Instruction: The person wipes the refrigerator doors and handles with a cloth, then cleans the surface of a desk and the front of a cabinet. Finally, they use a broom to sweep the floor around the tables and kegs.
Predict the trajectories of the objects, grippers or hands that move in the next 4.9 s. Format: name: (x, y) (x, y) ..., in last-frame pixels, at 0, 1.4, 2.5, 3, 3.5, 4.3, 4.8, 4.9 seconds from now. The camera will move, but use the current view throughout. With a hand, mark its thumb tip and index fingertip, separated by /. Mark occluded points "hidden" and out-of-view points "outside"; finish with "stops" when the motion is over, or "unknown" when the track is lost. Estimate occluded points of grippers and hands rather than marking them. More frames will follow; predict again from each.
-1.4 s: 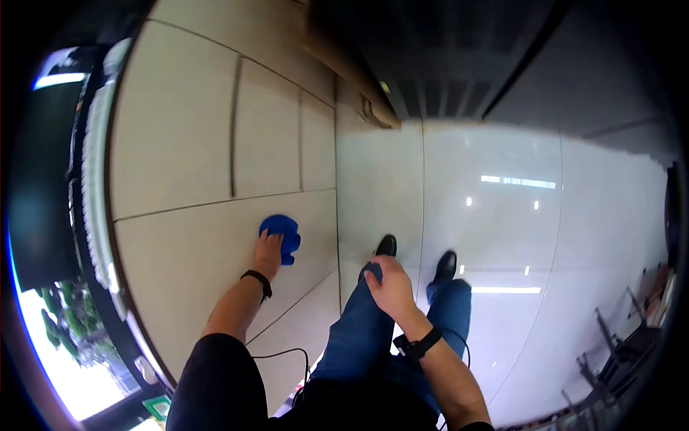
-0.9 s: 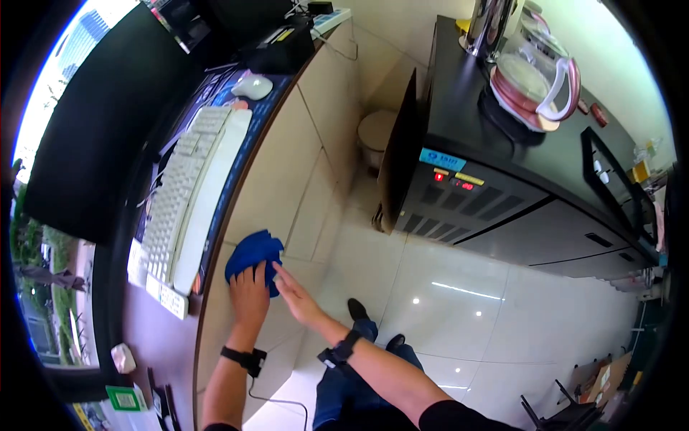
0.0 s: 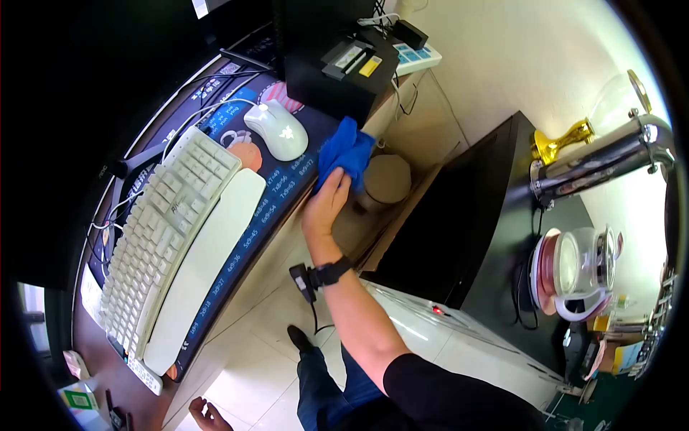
blue cleaning cloth: (346, 153) (231, 296) (297, 255) (291, 241) (301, 244) (301, 253) (323, 222) (316, 232)
left hand: (207, 403)/(198, 399) (205, 363)/(185, 392) (212, 355)/(199, 381) (215, 353)/(200, 377) (207, 355)/(192, 374) (184, 378)/(172, 374) (176, 384)/(165, 380) (185, 378)/(173, 376)
right hand: (337, 171)/(336, 157) (240, 301)/(233, 292) (297, 259)/(290, 252) (292, 246)/(292, 236) (303, 242)/(295, 236) (298, 248)/(302, 245) (320, 218)/(317, 219) (306, 236)/(307, 236)

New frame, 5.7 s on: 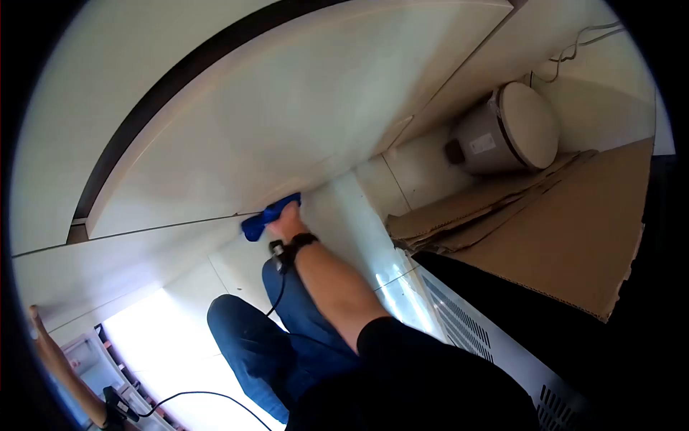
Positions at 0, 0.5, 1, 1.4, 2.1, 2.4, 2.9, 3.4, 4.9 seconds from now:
blue cleaning cloth: (268, 215) (254, 223) (246, 228) (487, 119) (487, 112) hidden hidden hidden hidden
right hand: (308, 181)/(289, 175) (278, 193)/(268, 185) (272, 196)/(265, 191) (483, 96)/(468, 91) (488, 94)/(484, 85) unknown

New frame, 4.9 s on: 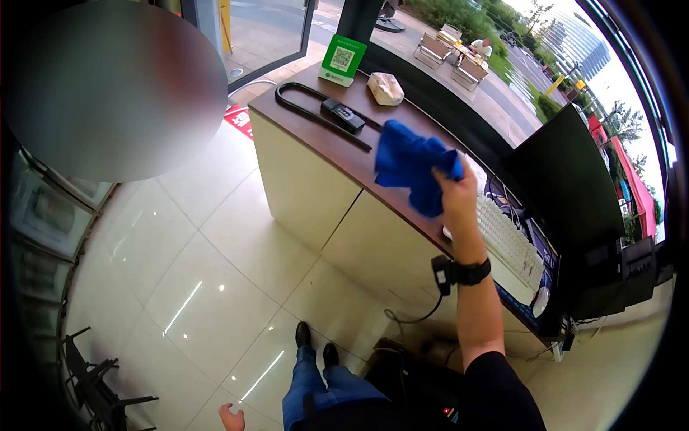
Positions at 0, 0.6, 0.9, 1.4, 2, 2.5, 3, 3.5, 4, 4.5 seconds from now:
green broom with metal handle: hidden hidden (167, 57) (167, 57) (167, 57) (166, 52) (168, 65) (167, 61) (168, 65) (167, 30)

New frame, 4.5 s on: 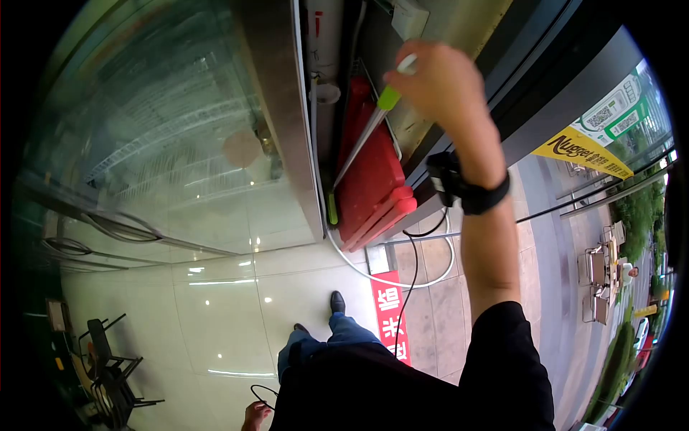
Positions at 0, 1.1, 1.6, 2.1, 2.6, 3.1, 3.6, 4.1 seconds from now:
green broom with metal handle: (358, 145) (211, 380) outside outside outside (120, 423) (105, 406) (103, 408)
left hand: (267, 403)/(266, 400) outside outside outside outside outside outside outside
right hand: (398, 76)/(406, 64) outside outside outside outside unknown

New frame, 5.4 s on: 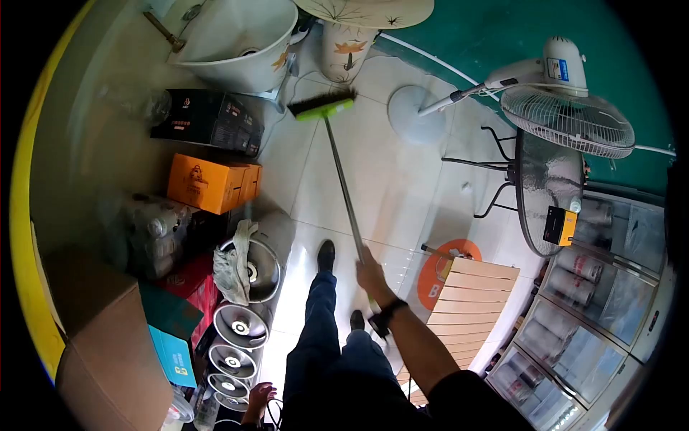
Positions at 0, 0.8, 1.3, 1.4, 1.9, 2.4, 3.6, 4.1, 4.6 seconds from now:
green broom with metal handle: (346, 194) (358, 227) (340, 125) (330, 105) (323, 91) (301, 117) (349, 122) (350, 137) (370, 181)
left hand: (270, 384)/(271, 381) (273, 374)/(275, 370) (288, 357)/(289, 353) (299, 356)/(299, 351) (306, 347)/(307, 343) (313, 345)/(313, 341) (316, 341)/(317, 336) (308, 347)/(311, 342) (286, 366)/(289, 361)
right hand: (358, 259)/(364, 243) (396, 299)/(389, 292) (402, 176)/(397, 185) (387, 148)/(385, 156) (366, 127)/(366, 130) (323, 167)/(323, 166) (408, 165)/(418, 174) (383, 194)/(385, 195) (410, 243)/(409, 246)

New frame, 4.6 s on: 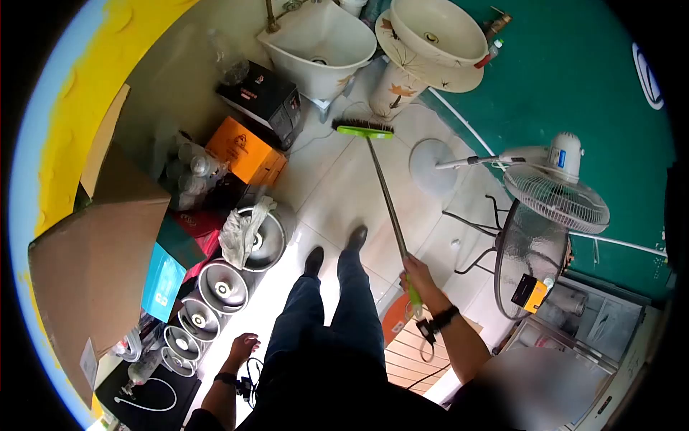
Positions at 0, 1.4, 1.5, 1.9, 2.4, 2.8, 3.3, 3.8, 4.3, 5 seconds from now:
green broom with metal handle: (388, 199) (381, 330) (388, 319) (408, 238) (390, 215) (395, 210) (438, 184) (409, 231) (409, 273) (451, 311)
left hand: (254, 337)/(257, 335) (261, 362)/(263, 359) (266, 351)/(267, 347) (354, 274)/(355, 266) (368, 276)/(368, 280) (382, 246)/(372, 238) (417, 210)/(426, 199) (396, 278)/(397, 278) (389, 307)/(389, 307) (426, 333)/(424, 331)
right hand: (403, 256)/(401, 260) (395, 391)/(394, 385) (399, 382)/(397, 376) (401, 274)/(398, 275) (368, 253)/(365, 253) (378, 265)/(372, 261) (423, 214)/(414, 214) (402, 304)/(394, 303) (397, 336)/(390, 332) (427, 357)/(420, 349)

